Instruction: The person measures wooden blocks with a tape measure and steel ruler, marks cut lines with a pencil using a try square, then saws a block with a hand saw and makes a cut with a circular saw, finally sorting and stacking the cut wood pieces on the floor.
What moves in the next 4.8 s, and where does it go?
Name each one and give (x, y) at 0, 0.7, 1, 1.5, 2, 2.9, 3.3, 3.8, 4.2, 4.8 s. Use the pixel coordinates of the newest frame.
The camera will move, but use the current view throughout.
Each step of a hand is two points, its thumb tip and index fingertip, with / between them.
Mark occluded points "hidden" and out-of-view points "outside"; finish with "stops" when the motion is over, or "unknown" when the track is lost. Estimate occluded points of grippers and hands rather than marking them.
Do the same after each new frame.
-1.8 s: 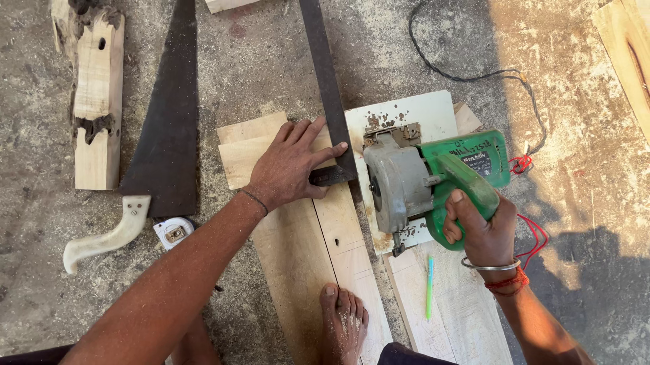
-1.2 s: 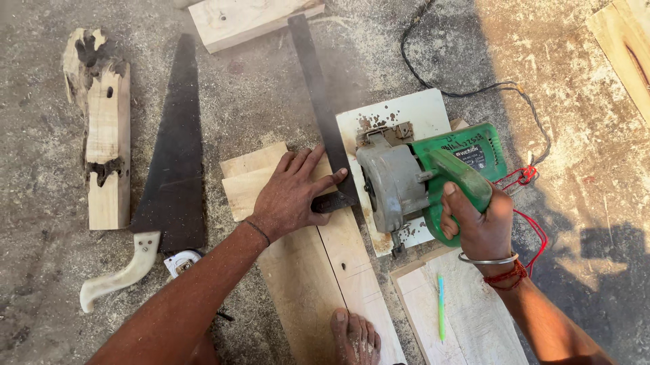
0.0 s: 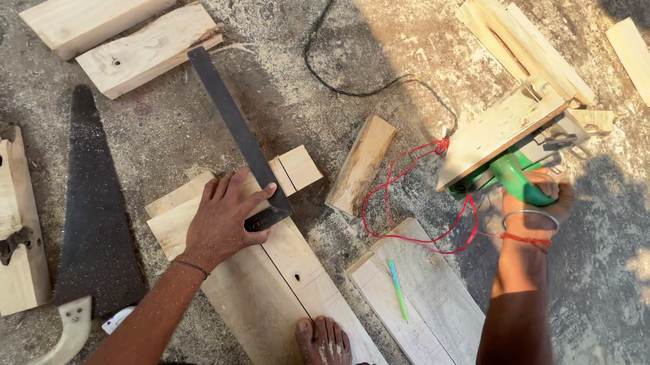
green circular saw: (508, 152) (489, 209) (499, 210) stops
hand saw with white handle: (93, 238) (93, 238) (93, 238) (105, 251) (187, 181) (324, 203) (305, 189) (305, 189) (336, 231) (334, 207)
steel try square: (239, 132) (240, 131) (241, 130) (243, 134) (243, 134) (238, 121) (241, 123) (246, 123) (241, 122) (205, 114)
plain pale wooden block: (218, 211) (217, 211) (221, 210) (232, 204) (232, 204) (217, 194) (216, 196) (217, 195) (218, 193) (197, 185)
small square wood offcut: (300, 167) (300, 167) (300, 167) (300, 167) (300, 167) (300, 154) (299, 152) (300, 155) (297, 148) (265, 122)
left hand: (269, 235)/(273, 187) (270, 233)/(275, 185) (274, 230)/(275, 185) (124, 231)/(56, 207) (159, 165)/(158, 155) (278, 206)/(267, 150) (280, 209)/(268, 152) (283, 209)/(270, 152) (286, 205)/(271, 150) (269, 181)/(240, 131)
right hand: (572, 174)/(559, 180) (527, 215)/(518, 210) (531, 254)/(511, 253) (381, 215)/(363, 240) (282, 287)/(268, 256) (345, 252)/(337, 261) (328, 236)/(326, 252) (332, 238)/(331, 258) (364, 278)/(362, 295) (366, 263)/(367, 276)

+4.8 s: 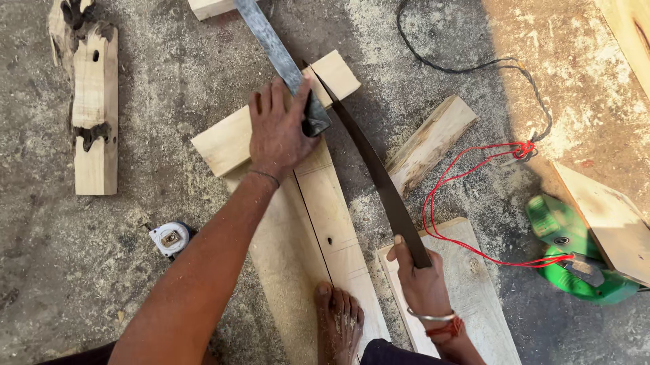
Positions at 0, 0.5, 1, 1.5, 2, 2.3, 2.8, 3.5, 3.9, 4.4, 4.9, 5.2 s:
hand saw with white handle: (384, 185) (376, 198) (386, 209) (380, 216) (393, 224) (362, 161) (393, 245) (383, 204) (381, 231) (360, 182) (365, 171) (385, 248)
steel try square: (279, 56) (319, 83) (304, 74) (308, 76) (309, 78) (307, 75) (327, 86) (291, 68) (305, 74) (309, 83) (317, 83) (329, 93)
plain pale wooden block: (256, 124) (279, 147) (277, 141) (273, 140) (274, 138) (279, 144) (284, 145) (267, 136) (271, 143) (274, 146) (282, 152) (287, 157)
small square wood offcut: (337, 76) (367, 127) (359, 107) (358, 117) (358, 116) (362, 115) (370, 133) (348, 99) (355, 122) (359, 125) (369, 130) (372, 145)
left hand: (325, 140)/(310, 80) (334, 177)/(338, 116) (335, 161)/(329, 104) (329, 166)/(329, 110) (330, 163)/(328, 106) (335, 170)/(332, 111) (338, 175)/(341, 115) (328, 156)/(318, 100) (328, 167)/(326, 112) (326, 174)/(326, 112) (336, 179)/(339, 119) (338, 187)/(344, 128)
right hand: (401, 251)/(397, 264) (390, 247)/(386, 263) (404, 271)/(401, 287) (398, 283)/(391, 297) (409, 274)/(406, 294) (377, 219)/(375, 239) (406, 296)/(402, 309) (401, 267)/(398, 285) (397, 288)/(392, 297) (376, 244)/(373, 261) (375, 226)/(372, 243) (398, 299)/(391, 314)

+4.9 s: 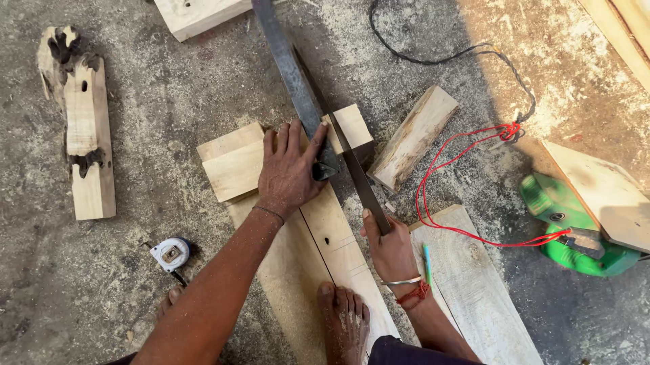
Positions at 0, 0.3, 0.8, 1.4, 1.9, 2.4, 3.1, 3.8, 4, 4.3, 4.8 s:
hand saw with white handle: (353, 167) (384, 242) (383, 242) (392, 255) (413, 231) (417, 215) (417, 216) (413, 220) (412, 225) (410, 223) (622, 145)
steel try square: (296, 86) (310, 95) (292, 86) (282, 82) (295, 90) (194, 100) (143, 126) stops
plain pale wooden block: (272, 158) (277, 162) (266, 158) (263, 157) (266, 157) (268, 154) (268, 153) outside stops
small square wood offcut: (353, 127) (359, 141) (346, 126) (355, 155) stops
left hand: (328, 179)/(323, 120) (332, 187)/(329, 128) (326, 176)/(318, 121) (327, 171)/(314, 116) (319, 174)/(313, 124) (205, 167)/(196, 137) (267, 182)/(250, 136) (242, 93)/(230, 53) (271, 156)/(266, 123) (267, 160)/(260, 134) (265, 151)/(257, 129)
right hand: (370, 220)/(370, 239) (402, 291)/(398, 307) (400, 289)/(396, 298) (413, 301)/(411, 310) (416, 270)/(411, 267) (403, 245)/(399, 250) (410, 244)/(407, 242) (410, 257)/(408, 253) (409, 264)/(406, 259) (415, 264)/(409, 263) (562, 199)/(550, 215)

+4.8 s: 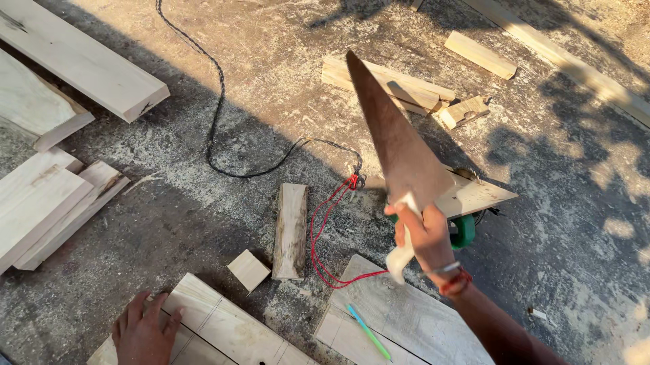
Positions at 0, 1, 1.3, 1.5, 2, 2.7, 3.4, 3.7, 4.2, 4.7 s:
hand saw with white handle: (404, 157) (382, 133) (386, 181) (387, 179) (376, 211) (377, 218) (359, 202) (330, 216) (323, 225) (324, 232)
wooden block with long dark streak: (371, 83) (368, 109) (357, 136) (355, 139) (355, 139) (352, 137) (249, 170) (204, 264) (202, 255) (195, 301)
left hand: (180, 311)/(163, 295) (185, 313)/(165, 301) (185, 313)/(163, 301) (183, 307)/(163, 291) (270, 196)/(260, 181) (319, 175)/(307, 143) (199, 210)/(220, 226) (135, 336)/(162, 357) (223, 303)/(179, 279) (191, 355)/(159, 313)
right hand: (403, 207)/(407, 221) (379, 165)/(380, 165) (391, 218)/(389, 219) (386, 228)/(383, 231) (388, 268)/(380, 279) (383, 283)/(374, 285) (374, 269)/(365, 281) (351, 274)/(344, 284) (348, 285)/(343, 296) (351, 288)/(344, 295)

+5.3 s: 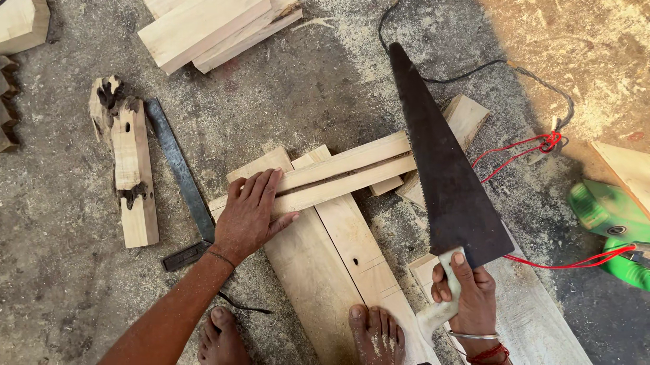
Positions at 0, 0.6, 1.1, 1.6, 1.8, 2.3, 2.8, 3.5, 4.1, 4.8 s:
hand saw with white handle: (450, 182) (487, 189) (463, 213) (456, 211) (460, 210) (461, 217) (444, 218) (487, 210) (567, 198) (459, 206)
small square wood offcut: (386, 185) (386, 185) (386, 185) (386, 185) (386, 185) (386, 185) (386, 185) (386, 185) (373, 160) (351, 181)
wooden block with long dark streak: (317, 182) (324, 185) (311, 190) (309, 187) (315, 192) (317, 185) (276, 157) (97, 287) stops
bark-edged wood piece: (447, 142) (447, 142) (447, 142) (447, 142) (447, 142) (447, 142) (447, 142) (447, 142) (436, 153) (345, 106)
left hand: (296, 216)/(275, 170) (286, 203)/(276, 170) (275, 167)/(279, 160) (339, 191)/(326, 151) (348, 203)/(329, 156) (320, 204)/(290, 157) (268, 149)/(263, 131) (375, 194)/(367, 159) (436, 200)/(403, 162) (367, 153)/(358, 146)
right hand: (460, 255)/(447, 260) (471, 257)/(454, 264) (501, 260)/(474, 267) (509, 267)/(469, 270) (503, 268)/(465, 278) (474, 270)/(449, 279) (454, 263)/(433, 275) (494, 264)/(469, 271) (512, 270)/(489, 267) (491, 214)/(492, 217)

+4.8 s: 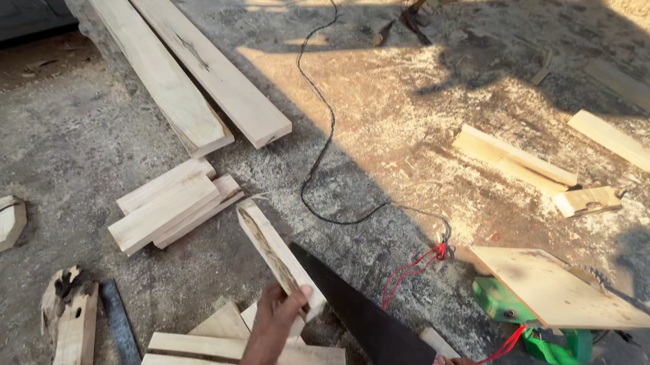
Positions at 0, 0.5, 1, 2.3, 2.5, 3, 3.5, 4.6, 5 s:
hand saw with white handle: (366, 322) (319, 322) (319, 322) (319, 322) (319, 322) (319, 322) (319, 322) outside outside
small square wood offcut: (297, 322) (287, 315) (278, 308) hidden hidden hidden hidden hidden hidden
wooden block with long dark streak: (244, 353) (244, 353) (244, 353) (244, 353) (244, 353) (241, 361) (258, 333) (268, 317) (268, 317)
bark-edged wood piece: (280, 259) (363, 275) (329, 319) hidden hidden hidden hidden hidden hidden
left hand: (306, 293)/(301, 288) (357, 312)/(339, 299) (288, 301)/(269, 283) (269, 287)/(251, 271) (286, 305)/(269, 280) outside/(247, 324) (272, 358)/(249, 312) (236, 309)/(242, 314) outside
right hand: (436, 328)/(440, 330) (378, 287)/(385, 283) (370, 289)/(377, 282) outside (318, 101)/(315, 93) outside/(320, 319) (344, 304)/(340, 257) (305, 281)/(302, 288) (323, 298)/(321, 304)

